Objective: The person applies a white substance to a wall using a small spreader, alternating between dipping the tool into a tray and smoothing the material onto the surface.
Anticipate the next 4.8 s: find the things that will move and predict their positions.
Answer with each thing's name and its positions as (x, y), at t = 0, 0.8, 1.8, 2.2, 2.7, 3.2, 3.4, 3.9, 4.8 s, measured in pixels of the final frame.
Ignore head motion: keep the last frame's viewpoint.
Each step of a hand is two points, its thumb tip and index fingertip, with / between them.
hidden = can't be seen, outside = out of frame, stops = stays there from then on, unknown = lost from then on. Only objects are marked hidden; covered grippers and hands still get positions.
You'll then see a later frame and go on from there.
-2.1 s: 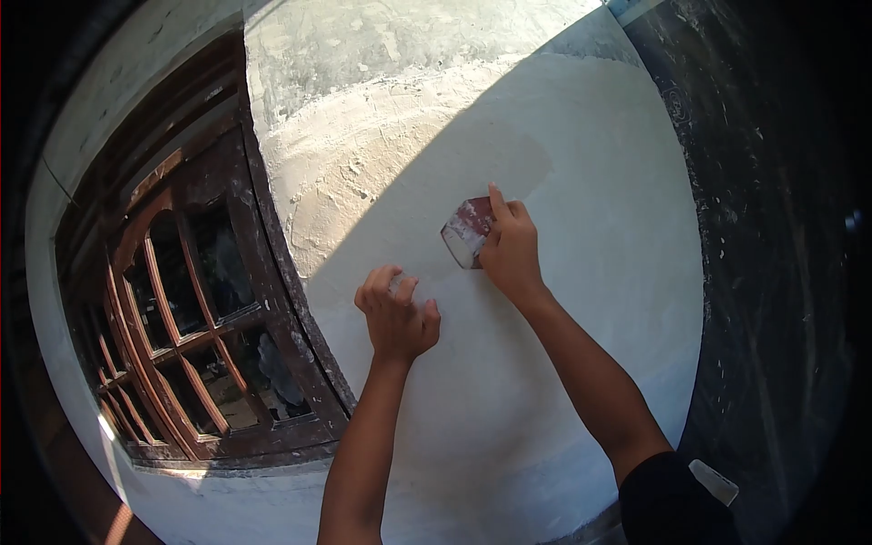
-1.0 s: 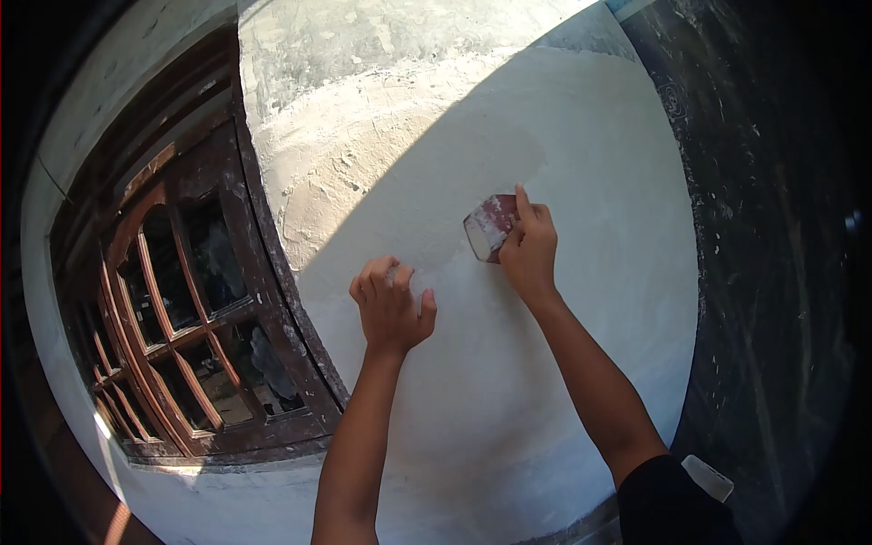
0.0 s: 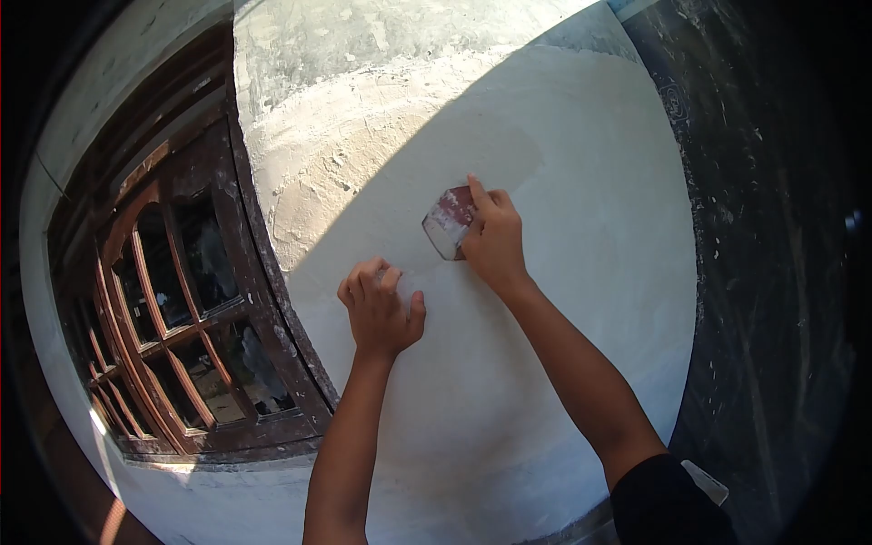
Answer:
small red plastic spreader: (451, 223) (483, 200) (455, 211) (458, 224) (490, 195) (509, 194) (456, 223) (537, 260) (671, 431)
left hand: (418, 292)/(398, 268) (418, 293)/(400, 269) (426, 287)/(414, 264) (448, 281)/(428, 258) (450, 283)/(426, 260) (447, 284)/(428, 263) (442, 284)/(430, 261) (492, 318)/(485, 303) (640, 458)/(641, 459)
right hand: (481, 219)/(472, 178) (505, 196)/(498, 156) (493, 203)/(487, 158) (492, 210)/(482, 169) (507, 201)/(504, 158) (527, 197)/(531, 154) (490, 214)/(482, 171) (561, 255)/(564, 228) (685, 422)/(683, 416)

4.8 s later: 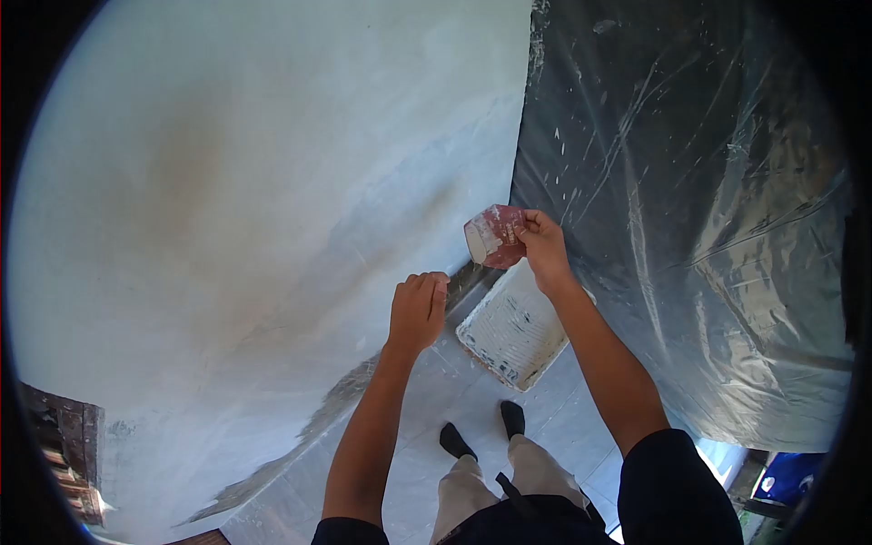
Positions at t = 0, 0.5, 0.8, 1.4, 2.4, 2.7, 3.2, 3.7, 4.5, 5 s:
small red plastic spreader: (496, 236) (545, 292) (547, 297) (542, 298) (535, 318) (518, 327) (469, 268) (314, 185) hidden hidden
left hand: (444, 286)/(447, 286) (488, 339)/(480, 325) (487, 353)/(466, 337) (496, 356)/(473, 352) (493, 352)/(473, 355) (480, 357)/(463, 358) (436, 312)/(424, 287) (249, 265)/(221, 225) unknown
right hand: (519, 226)/(514, 214) (554, 283)/(551, 278) (554, 292)/(550, 286) (548, 295)/(544, 289) (539, 308)/(538, 301) (525, 318)/(520, 315) (487, 263)/(480, 257) (347, 186)/(339, 168) unknown

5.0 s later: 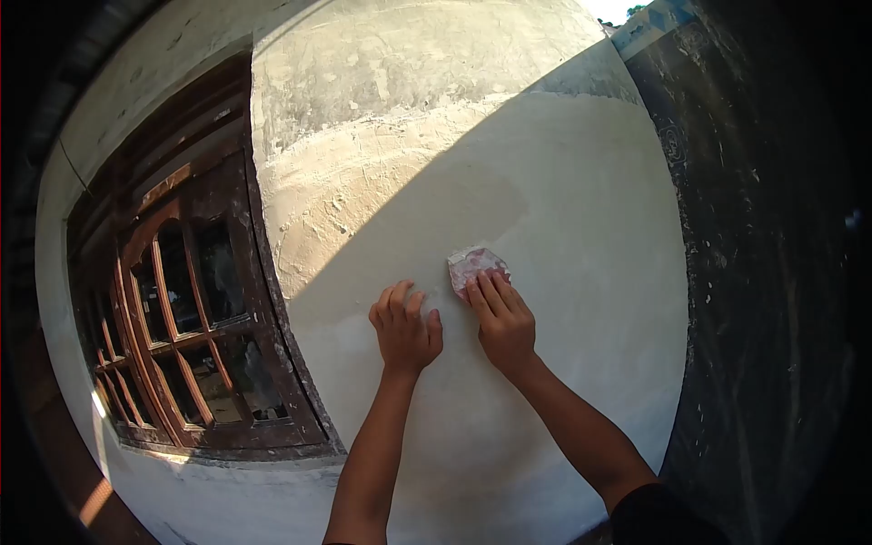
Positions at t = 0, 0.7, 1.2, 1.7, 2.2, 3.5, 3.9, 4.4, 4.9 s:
small red plastic spreader: (477, 272) (480, 241) (456, 242) (503, 213) (483, 239) (475, 251) (525, 228) (462, 249) (532, 242)
left hand: (434, 313)/(423, 291) (443, 318)/(430, 295) (445, 322)/(433, 297) (445, 322)/(433, 296) (445, 321)/(431, 297) (446, 321)/(433, 298) (445, 320)/(432, 297) (447, 321)/(432, 297) (450, 326)/(435, 302)
right hand: (481, 303)/(475, 280) (505, 241)/(481, 196) (485, 220)/(460, 185) (518, 217)/(515, 178) (505, 235)/(504, 199) (511, 242)/(511, 206) (534, 235)/(547, 198) (495, 242)/(498, 202) (540, 246)/(550, 212)

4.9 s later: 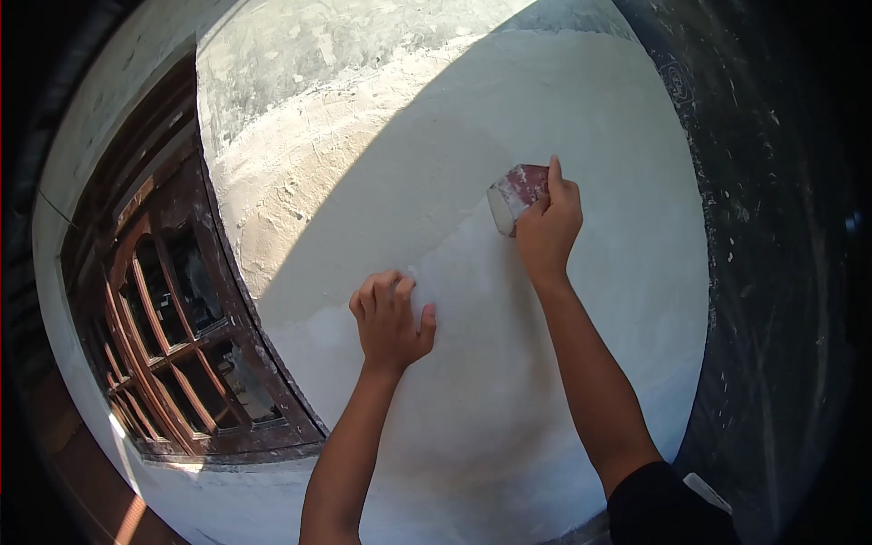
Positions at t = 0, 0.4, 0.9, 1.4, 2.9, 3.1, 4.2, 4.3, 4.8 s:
small red plastic spreader: (519, 198) (464, 192) (444, 213) (504, 199) (457, 214) (498, 190) (595, 347) (611, 364) (660, 453)
right hand: (530, 202)/(538, 159) (497, 193)/(503, 148) (480, 207)/(484, 163) (520, 201)/(529, 159) (494, 203)/(489, 161) (527, 190)/(528, 149) (617, 338)/(619, 318) (632, 355)/(634, 336) (676, 443)/(675, 436)

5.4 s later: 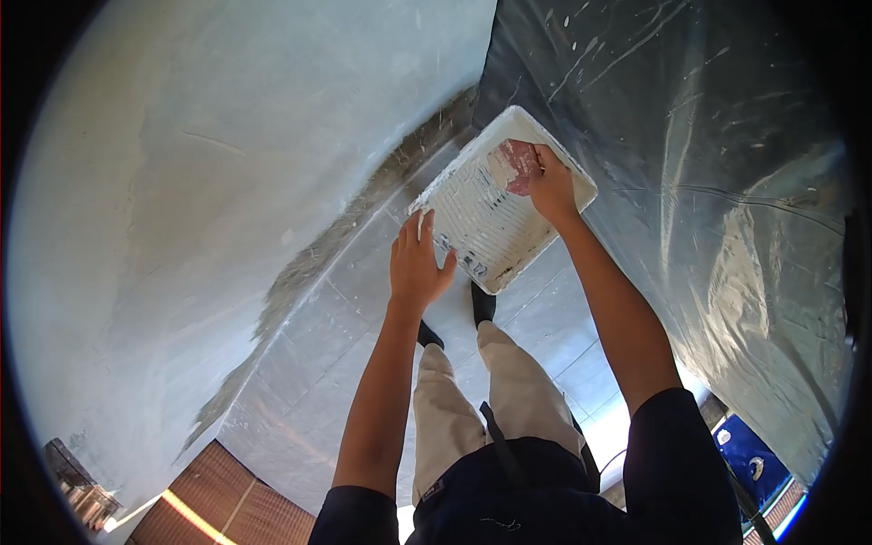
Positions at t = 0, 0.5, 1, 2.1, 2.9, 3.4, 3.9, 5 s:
small red plastic spreader: (518, 166) (528, 174) (523, 173) (512, 199) (420, 100) hidden hidden hidden
left hand: (448, 252)/(430, 211) (449, 249)/(412, 240) (448, 237)/(431, 243) (435, 239)/(429, 245) (312, 178)/(298, 129) unknown
right hand: (531, 162)/(529, 149) (535, 170)/(532, 160) (533, 169)/(528, 157) (523, 186)/(519, 183) (453, 97)/(434, 79) unknown

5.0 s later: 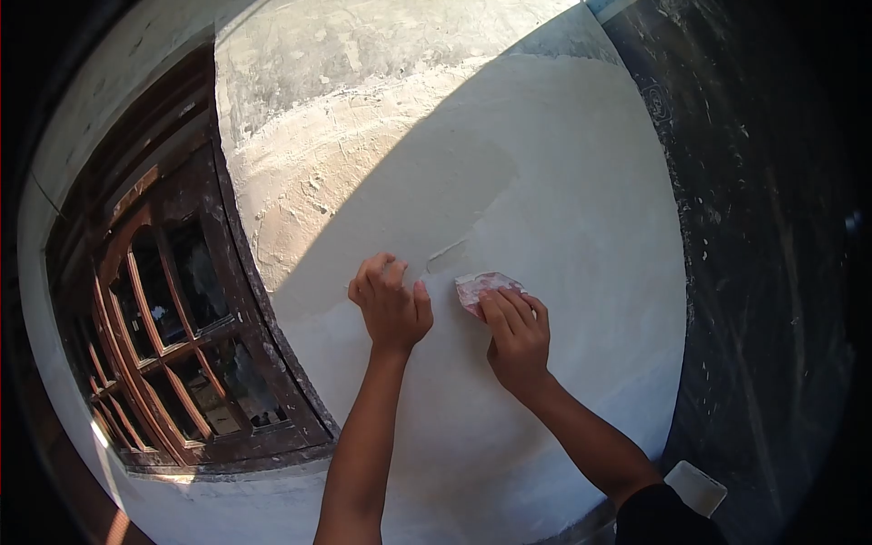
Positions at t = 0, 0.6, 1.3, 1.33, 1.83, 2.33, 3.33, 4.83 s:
small red plastic spreader: (485, 294) (508, 207) (504, 208) (494, 212) (435, 249) (477, 212) (453, 239) (500, 235)
right hand: (496, 316)/(480, 288) (519, 207)/(516, 167) (508, 211)/(507, 172) (504, 213)/(503, 173) (471, 227)/(457, 189) (492, 209)/(490, 173) (489, 217)/(478, 184) (515, 260)/(521, 267)

